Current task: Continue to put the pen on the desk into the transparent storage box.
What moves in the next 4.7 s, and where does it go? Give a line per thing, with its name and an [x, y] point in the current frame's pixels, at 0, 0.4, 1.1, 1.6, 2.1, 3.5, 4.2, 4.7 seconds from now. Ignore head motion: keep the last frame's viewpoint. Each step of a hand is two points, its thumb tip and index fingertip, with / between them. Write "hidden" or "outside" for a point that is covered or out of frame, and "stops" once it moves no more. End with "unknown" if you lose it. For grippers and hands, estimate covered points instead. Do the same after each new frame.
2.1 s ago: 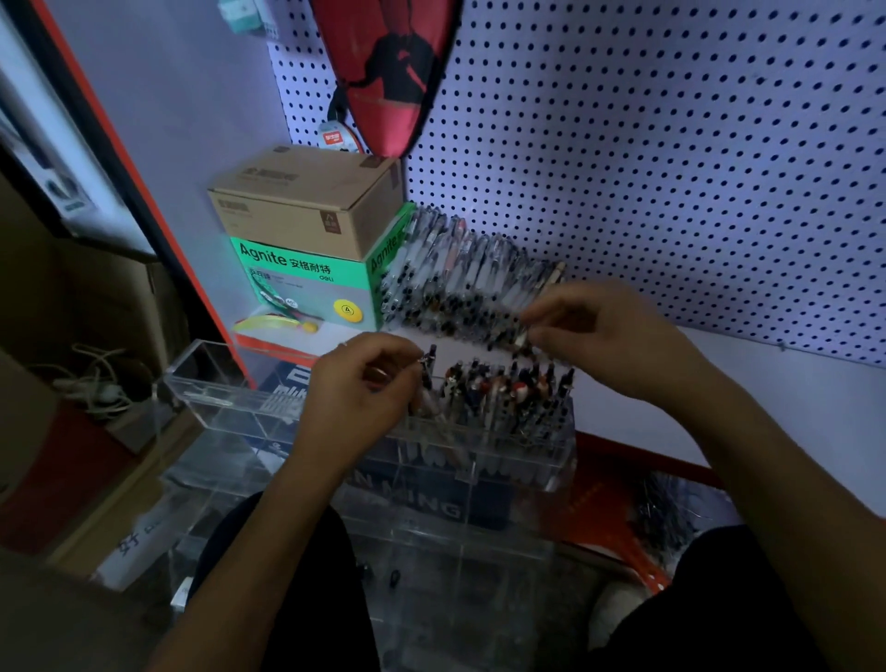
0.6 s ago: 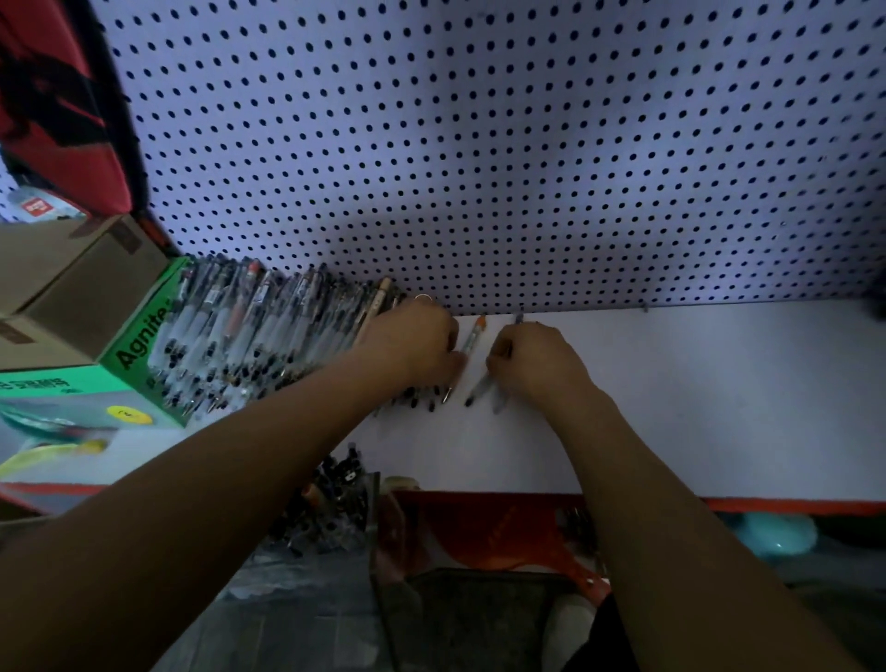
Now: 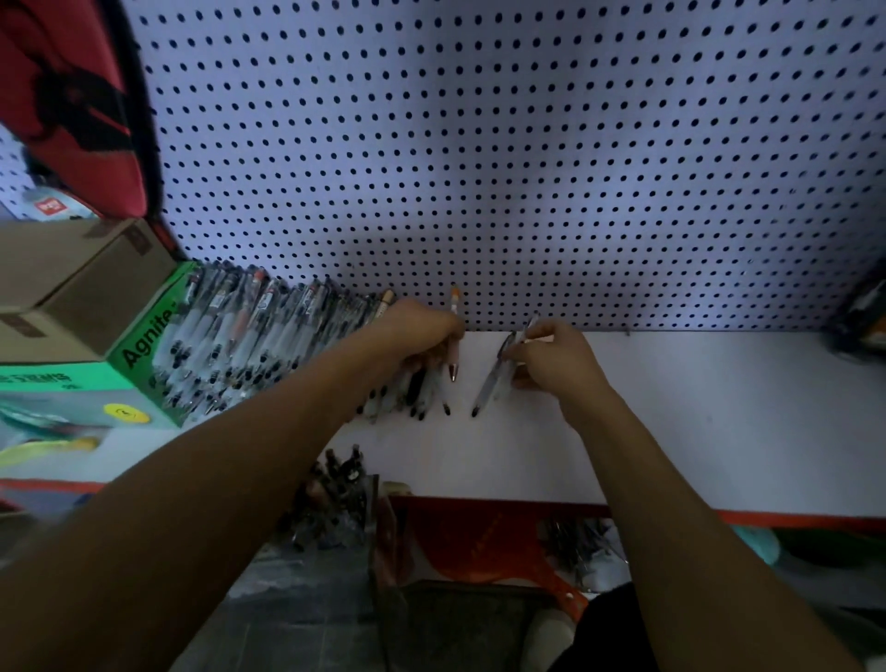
orange-capped pen: [454, 337] [328, 347] [5, 485] [112, 519] [137, 560] hidden hidden hidden
clear gel pen: [518, 358] [391, 355] [133, 468] [158, 506] [154, 506] hidden hidden hidden
clear gel pen: [491, 377] [491, 377] [491, 377] [491, 377] [491, 377] [491, 377] [472, 385] [474, 367]
clear gel pen: hidden hidden [373, 438] [373, 438] [373, 438] [373, 438] [508, 395] [523, 388]
left hand: [461, 329]/[456, 345] [334, 343]/[337, 352] [32, 504]/[40, 522] [115, 535]/[128, 542] [105, 506]/[115, 497] [233, 409]/[250, 395] [468, 373]/[450, 381] [478, 340]/[473, 356]
right hand: [507, 351]/[525, 337] [378, 336]/[401, 308] [110, 468]/[143, 440] [143, 497]/[163, 456] [126, 492]/[154, 473] [358, 381]/[358, 383] [512, 381]/[510, 384] [524, 384]/[535, 393]

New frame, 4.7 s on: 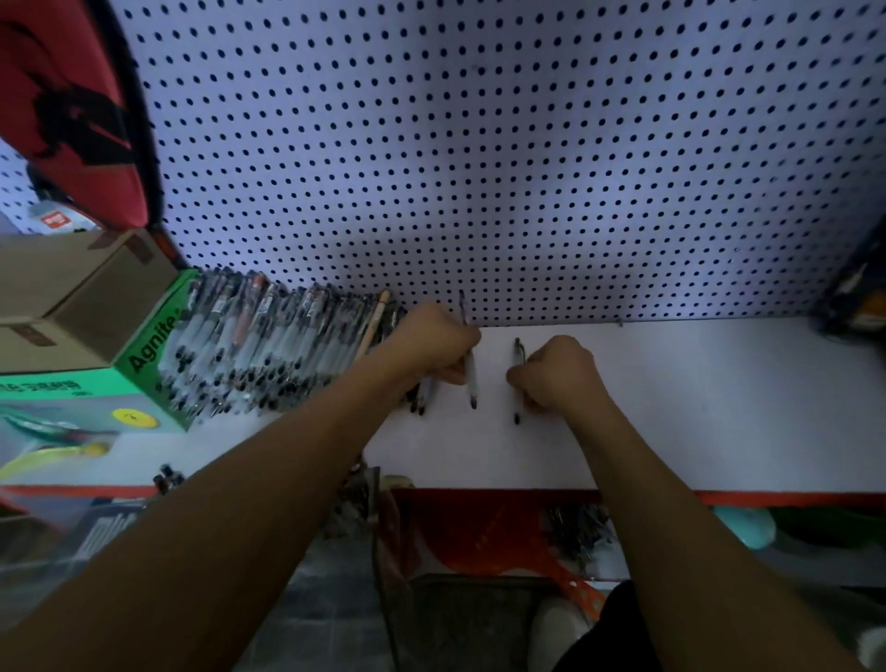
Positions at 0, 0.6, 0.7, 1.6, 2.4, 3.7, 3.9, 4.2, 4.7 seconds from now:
clear gel pen: [469, 360] [95, 481] [24, 531] [14, 554] outside [121, 540] hidden hidden hidden
clear gel pen: [518, 380] [235, 437] [186, 474] [136, 511] [110, 553] hidden hidden hidden hidden
left hand: [472, 334]/[468, 350] [148, 433]/[156, 426] [87, 473]/[87, 474] [98, 525]/[79, 518] [88, 522]/[67, 527] [163, 510]/[158, 499] [146, 519]/[153, 487] [199, 526]/[196, 437] [175, 548]/[170, 467]
right hand: [519, 376]/[530, 384] [261, 422]/[271, 423] [217, 456]/[240, 452] [163, 511]/[210, 492] [142, 521]/[171, 480] [172, 503]/[206, 434] [185, 573]/[218, 436] [231, 544]/[249, 476] [157, 582]/[201, 458]

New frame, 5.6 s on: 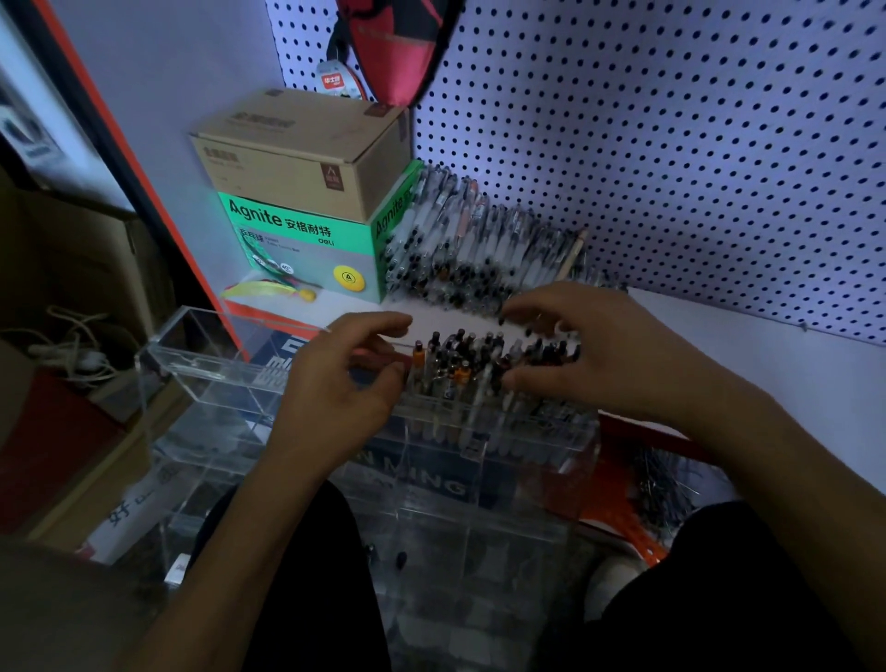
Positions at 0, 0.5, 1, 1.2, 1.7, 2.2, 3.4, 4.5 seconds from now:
clear gel pen: hidden hidden [615, 311] [619, 310] [655, 325] [599, 232] [421, 354] [419, 355]
clear gel pen: hidden hidden [629, 328] [643, 341] [713, 330] [666, 254] [446, 308] [432, 342]
left hand: [402, 359]/[410, 321] [567, 267]/[583, 262] [617, 291]/[618, 296] [627, 304]/[618, 310] [663, 324]/[656, 320] [610, 221]/[630, 223] [416, 381]/[418, 364] [418, 359]/[426, 349]
right hand: [498, 376]/[493, 302] [639, 277]/[625, 285] [624, 323]/[617, 329] [663, 330]/[664, 334] [724, 316]/[716, 309] [663, 251]/[650, 251] [432, 326]/[458, 325] [428, 331]/[429, 326]

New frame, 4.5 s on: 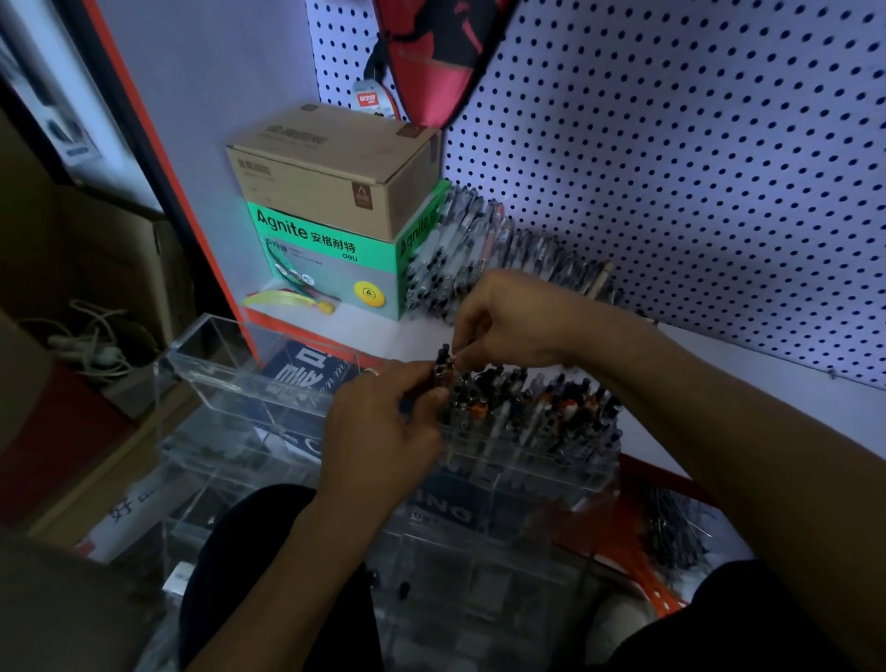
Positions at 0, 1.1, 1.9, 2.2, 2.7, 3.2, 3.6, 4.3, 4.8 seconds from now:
clear gel pen: hidden hidden hidden hidden hidden hidden [687, 341] [417, 313] [419, 360]
black pen: hidden hidden hidden hidden [642, 361] [743, 363] [760, 348] [553, 293] [431, 358]
left hand: [438, 387]/[446, 377] [445, 411]/[451, 330] [427, 380]/[450, 338] [533, 332]/[565, 317] [645, 328]/[644, 329] [669, 367]/[655, 358] [693, 338]/[678, 344] [420, 298]/[429, 309] [404, 395]/[408, 363]
right hand: [449, 358]/[450, 352] [483, 428]/[471, 334] [543, 364]/[540, 325] [645, 335]/[636, 331] [643, 362]/[625, 345] [724, 374]/[716, 373] [731, 356]/[741, 343] [530, 299]/[533, 301] [424, 354]/[443, 355]

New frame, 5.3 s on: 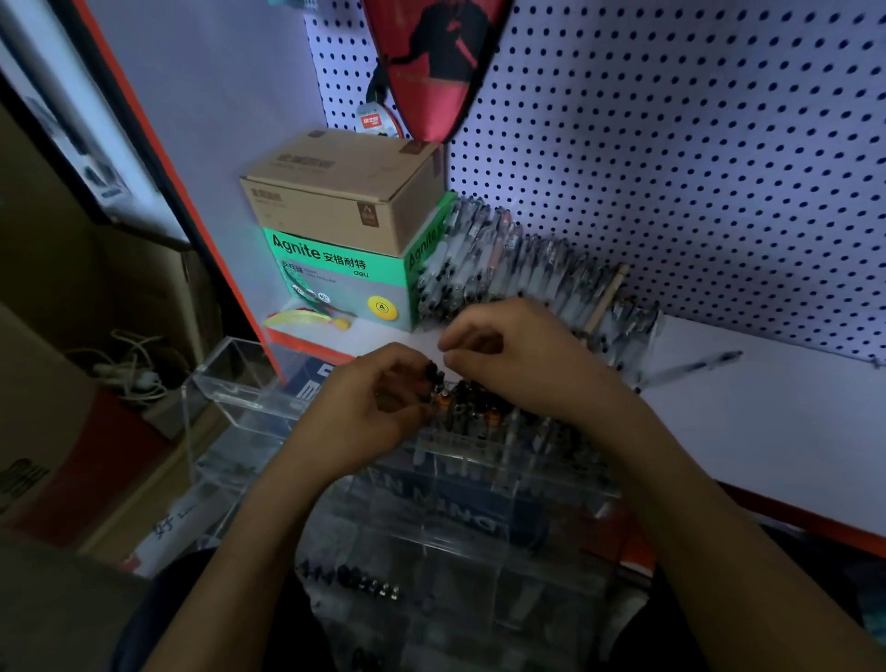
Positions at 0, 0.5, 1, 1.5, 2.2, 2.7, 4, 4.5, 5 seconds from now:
white pen: hidden hidden [665, 344] [671, 335] [679, 323] [551, 277] hidden hidden hidden
clear pen with printed label: [688, 369] [688, 369] [688, 369] [726, 380] [717, 354] [620, 284] [424, 394] hidden hidden
left hand: [422, 409]/[430, 374] [435, 328]/[452, 316] [631, 313]/[632, 313] [668, 351]/[662, 354] [681, 322]/[682, 321] [556, 280]/[564, 267] [398, 374]/[398, 349] [533, 315]/[540, 305] [638, 321]/[617, 315]
right hand: [444, 353]/[435, 342] [593, 293]/[581, 290] [723, 358]/[710, 343] [696, 376]/[703, 387] [736, 371]/[716, 376] [617, 285]/[604, 291] [460, 343]/[453, 335] [635, 309]/[631, 311] [678, 357]/[663, 352]

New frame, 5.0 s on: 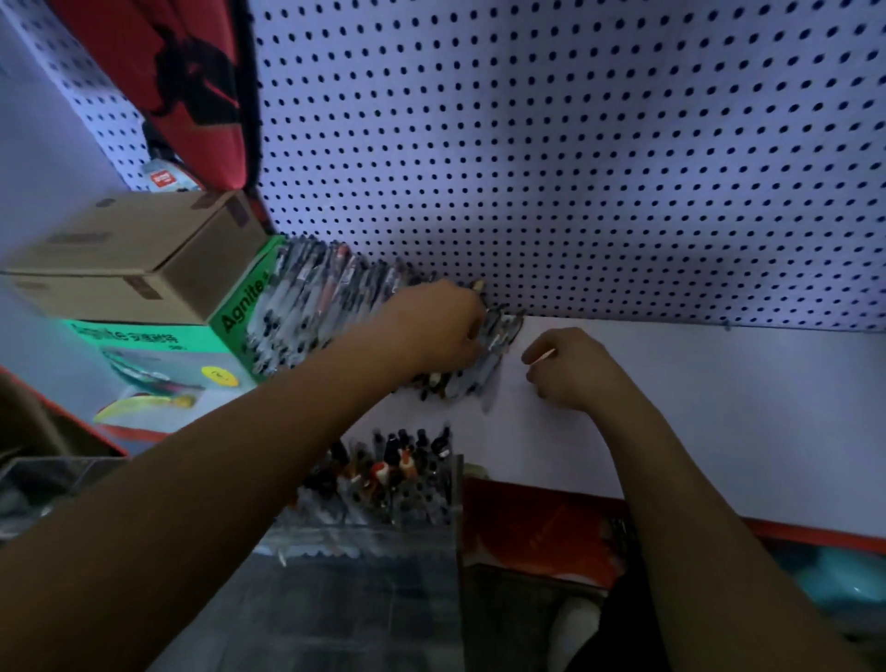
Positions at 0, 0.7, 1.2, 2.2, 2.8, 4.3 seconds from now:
clear gel pen: hidden [513, 354] [512, 350] [272, 355] [58, 450] [200, 473]
clear gel pen: hidden [533, 352] [535, 342] [406, 346] [146, 390] [217, 469]
left hand: [477, 338]/[459, 334] [501, 379]/[485, 362] [519, 357]/[487, 357] [269, 371]/[283, 355] [110, 473]/[82, 490] [214, 493]/[202, 431]
right hand: [532, 363]/[521, 360] [553, 365]/[541, 365] [548, 342]/[548, 351] [406, 313]/[385, 329] [121, 378]/[149, 382] [212, 490]/[221, 480]

